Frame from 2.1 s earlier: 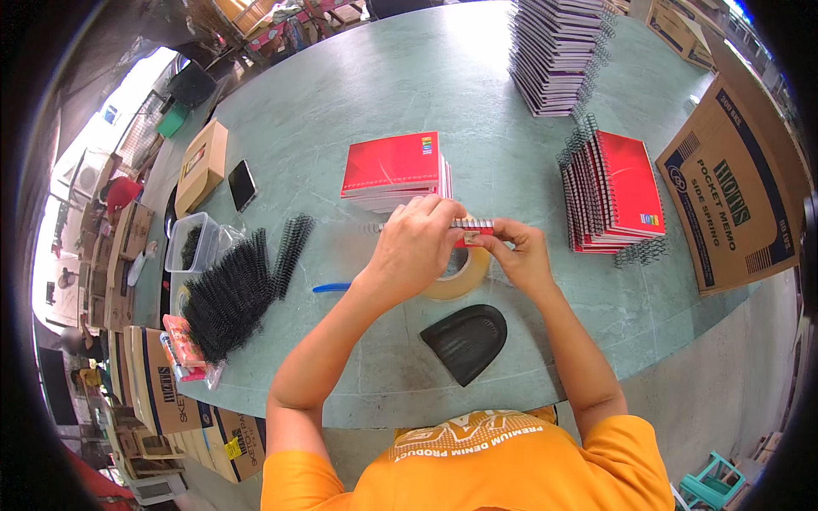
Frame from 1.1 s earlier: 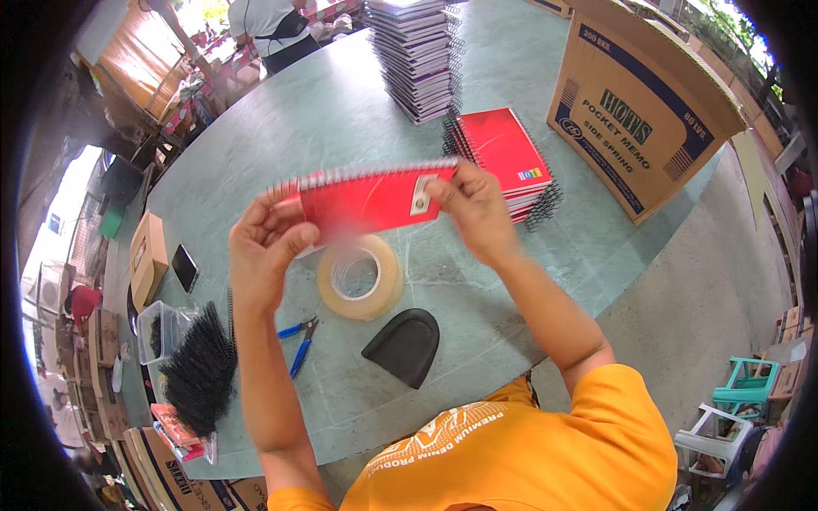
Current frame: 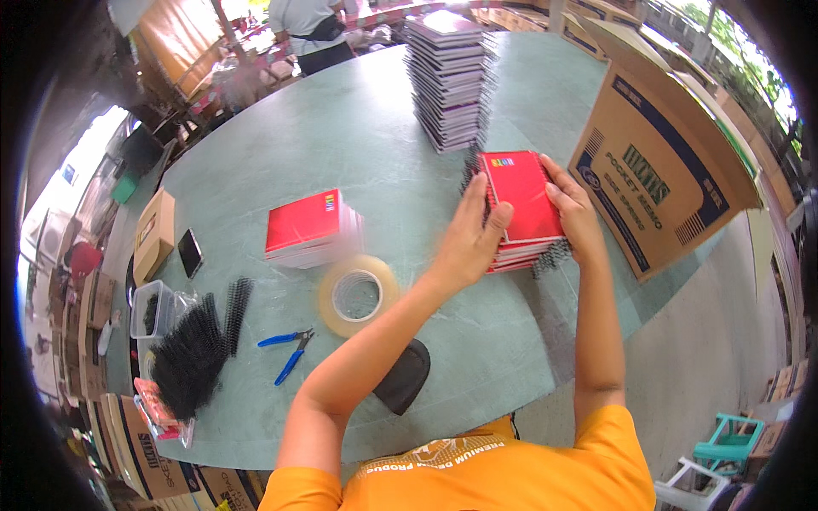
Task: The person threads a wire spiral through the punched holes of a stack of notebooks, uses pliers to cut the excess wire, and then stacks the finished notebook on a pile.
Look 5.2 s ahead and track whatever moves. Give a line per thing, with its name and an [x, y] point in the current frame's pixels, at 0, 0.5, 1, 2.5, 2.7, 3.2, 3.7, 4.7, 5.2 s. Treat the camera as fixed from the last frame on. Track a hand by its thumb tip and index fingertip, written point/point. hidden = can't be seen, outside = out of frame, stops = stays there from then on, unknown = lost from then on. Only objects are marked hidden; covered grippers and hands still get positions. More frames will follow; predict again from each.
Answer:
red notebook: [303, 221] [303, 221] [311, 219] [328, 295] [344, 289] [340, 269] stops
black wire spiral: hidden hidden hidden hidden hidden hidden [244, 300] [302, 277] [296, 276]
left hand: [504, 206]/[475, 177] [320, 127]/[342, 132] [292, 252]/[285, 227] [351, 299]/[346, 288] [344, 295]/[337, 279] [256, 302]/[245, 298] [238, 297]/[235, 296] [301, 282]/[304, 282] [295, 284]/[288, 272]
right hand: [547, 185]/[540, 160] [554, 177]/[565, 134] [365, 239]/[354, 228] [315, 277]/[301, 253] [338, 296]/[331, 285] [328, 274]/[332, 269] [322, 282]/[315, 279] [331, 265]/[322, 264] [312, 276]/[311, 262]

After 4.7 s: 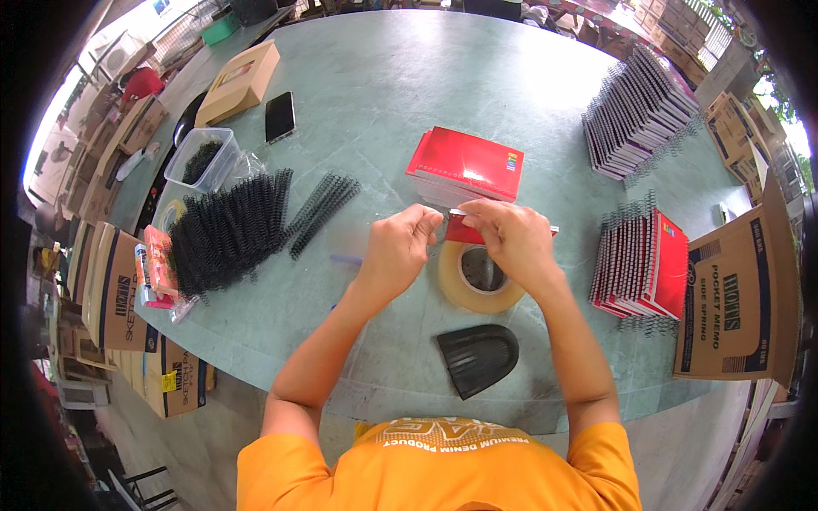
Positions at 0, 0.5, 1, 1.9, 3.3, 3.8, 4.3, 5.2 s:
black wire spiral: [437, 215] [434, 210] [414, 208] [427, 215] [464, 221] [437, 208] [408, 195] [427, 196]
black rubber pad: [477, 358] [477, 358] [477, 358] [477, 358] [424, 234] [452, 222] [452, 263] [456, 359]
blue-handled cutting pliers: [348, 268] [348, 268] [348, 268] [348, 268] [348, 268] [348, 268] [348, 268] [383, 281]
left hand: [436, 219]/[433, 220] [431, 219]/[425, 201] [441, 285]/[428, 279] [443, 223]/[432, 208] [432, 247]/[439, 211] [442, 202]/[441, 181] [455, 241]/[462, 221] [370, 298]/[388, 261]
right hand: [477, 221]/[468, 213] [457, 221]/[464, 207] [470, 227]/[477, 216] [466, 230]/[467, 216] [501, 241]/[500, 225] [497, 231]/[497, 222] [496, 231]/[495, 223] [490, 230]/[496, 217]

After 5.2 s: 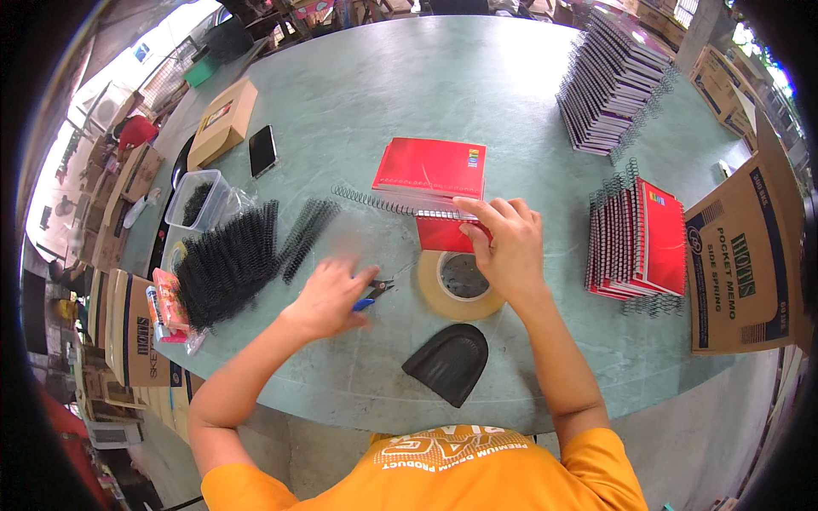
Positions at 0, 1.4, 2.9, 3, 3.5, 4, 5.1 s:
red notebook: [465, 231] [467, 238] [486, 235] [480, 233] [475, 233] [462, 232] [476, 243]
black wire spiral: [394, 207] [426, 221] hidden hidden hidden [448, 219] [441, 230]
black rubber pad: [447, 363] [447, 363] [457, 252] [440, 213] [439, 204] [475, 373] [468, 361]
blue-handled cutting pliers: [366, 294] [420, 243] [407, 299] stops
left hand: [361, 311]/[373, 274] [405, 262]/[381, 240] [443, 239]/[456, 211] [424, 195]/[423, 156] [460, 238]/[479, 215] [491, 353]/[498, 334] [520, 260]/[522, 240]
right hand: [462, 230]/[466, 216] [449, 234]/[455, 223] [483, 244]/[478, 225] [482, 244]/[476, 224] [481, 248]/[473, 229] [474, 243]/[464, 222] [503, 254]/[500, 244]

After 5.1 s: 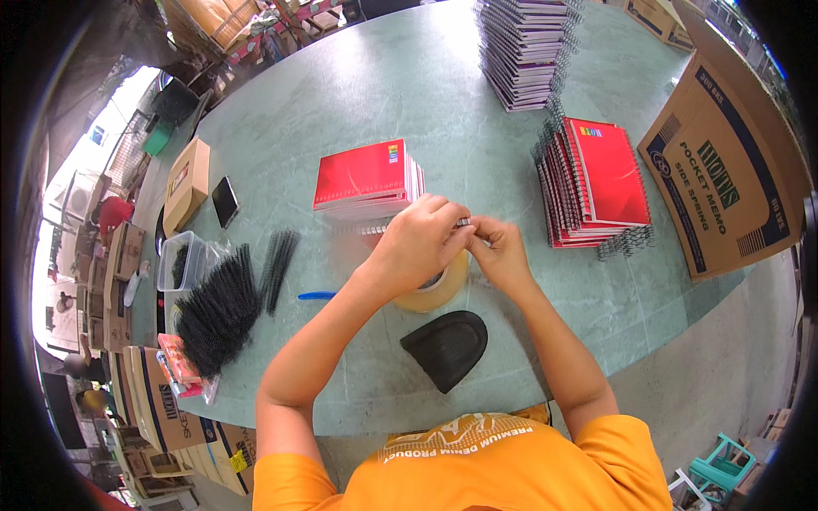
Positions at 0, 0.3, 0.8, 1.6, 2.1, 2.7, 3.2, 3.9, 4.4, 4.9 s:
red notebook: [422, 233] [423, 233] [406, 239] [439, 242] [609, 171] stops
red notebook: [360, 172] [360, 172] [360, 172] [360, 172] [360, 172] [352, 176] [410, 249] [410, 226] [390, 233] [395, 230]
black wire spiral: [386, 230] [385, 230] [379, 235] [434, 248] [578, 168] stops
black wire spiral: hidden hidden hidden hidden hidden hidden hidden [280, 242] [312, 243] [367, 246]
left hand: [466, 237]/[462, 217] [463, 236]/[463, 223] [457, 238]/[457, 226] [378, 256]/[367, 228] [383, 266]/[373, 244] [345, 205]/[349, 184] [404, 251]/[403, 230] [286, 248]/[277, 247] [351, 273]/[353, 235] [366, 260]/[356, 220]
right hand: [454, 236]/[451, 226] [455, 237]/[451, 228] [457, 241]/[453, 229] [489, 258]/[455, 224] [573, 220]/[595, 175] [565, 264]/[564, 227] [434, 239]/[419, 220] [435, 222]/[420, 203] [400, 221]/[403, 209] [395, 225]/[399, 214]

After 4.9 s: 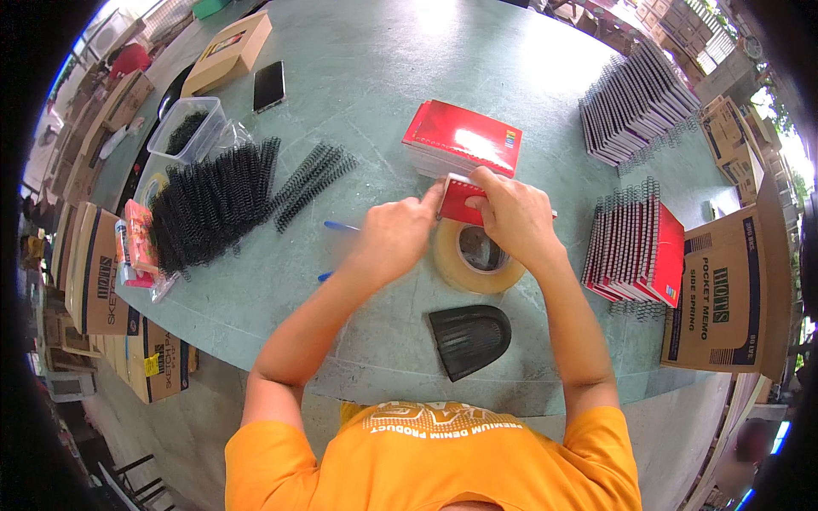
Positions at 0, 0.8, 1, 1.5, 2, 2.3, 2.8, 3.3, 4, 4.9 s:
red notebook: [486, 207] [493, 210] [492, 210] [495, 209] [499, 208] [497, 208] [492, 210] [486, 207] [491, 214] [506, 226]
black wire spiral: [428, 204] [437, 196] [441, 189] [443, 186] [423, 182] [411, 182] [417, 185] [410, 170] [464, 195] [468, 193]
black rubber pad: [469, 340] [469, 340] [469, 340] [469, 340] [469, 340] [480, 338] [471, 340] [471, 349] [456, 172] [502, 216]
blue-handled cutting pliers: [343, 243] [343, 243] [343, 243] [343, 243] [343, 243] [343, 243] [377, 252] [410, 253] stops
left hand: [418, 218]/[430, 174] [433, 201]/[435, 202] [437, 194]/[434, 203] [442, 191]/[435, 174] [470, 262]/[465, 246] [475, 342]/[477, 313] [357, 279]/[371, 237] [450, 352]/[464, 315] [445, 178]/[457, 147] [488, 180]/[508, 159]
right hand: [472, 200]/[483, 192] [479, 199]/[474, 188] [477, 201]/[471, 191] [463, 190]/[471, 185] [467, 194]/[477, 178] [467, 198]/[477, 189] [461, 197]/[473, 193] [488, 207]/[499, 192] [488, 218]/[486, 204] [488, 227]/[483, 200]

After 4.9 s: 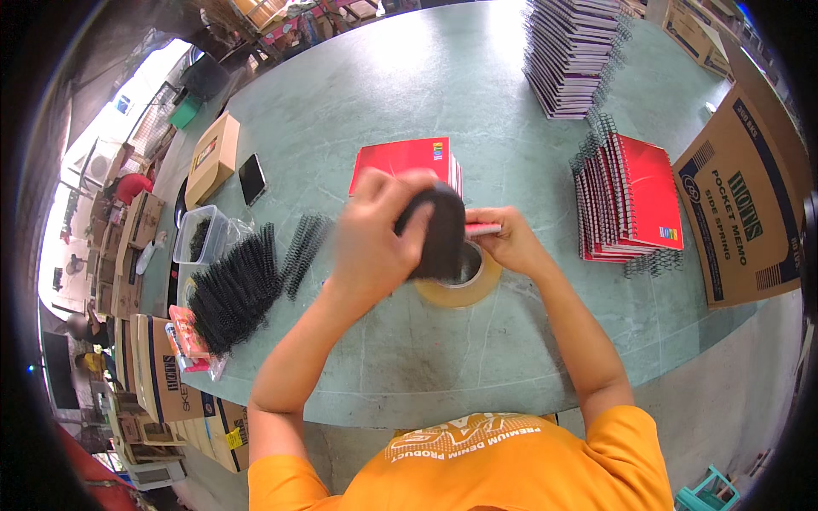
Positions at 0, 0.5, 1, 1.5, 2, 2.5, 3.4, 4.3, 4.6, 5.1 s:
red notebook: [470, 231] [448, 219] [448, 231] [442, 228] [448, 230] [448, 222] [435, 226] [654, 192] [650, 186] [650, 186]
black wire spiral: [422, 215] [422, 214] [435, 224] [437, 218] [452, 217] [449, 212] [401, 221] [682, 197] [677, 189] [677, 189]
black rubber pad: [432, 233] [473, 341] stops
left hand: [411, 203]/[418, 177] [462, 262]/[464, 233] [429, 236]/[420, 215] [438, 235]/[425, 211] [448, 222]/[436, 210] [445, 217]/[443, 197] [468, 234]/[473, 215] [641, 242]/[638, 193] [564, 214]/[567, 172] [364, 198]/[374, 172]
right hand: [458, 237]/[444, 214] [459, 229]/[452, 208] [460, 234]/[451, 213] [470, 227]/[468, 211] [470, 230]/[470, 227] [472, 225]/[469, 219] [468, 236]/[461, 218] [678, 209]/[672, 182] [697, 208]/[695, 180] [537, 246]/[523, 218]

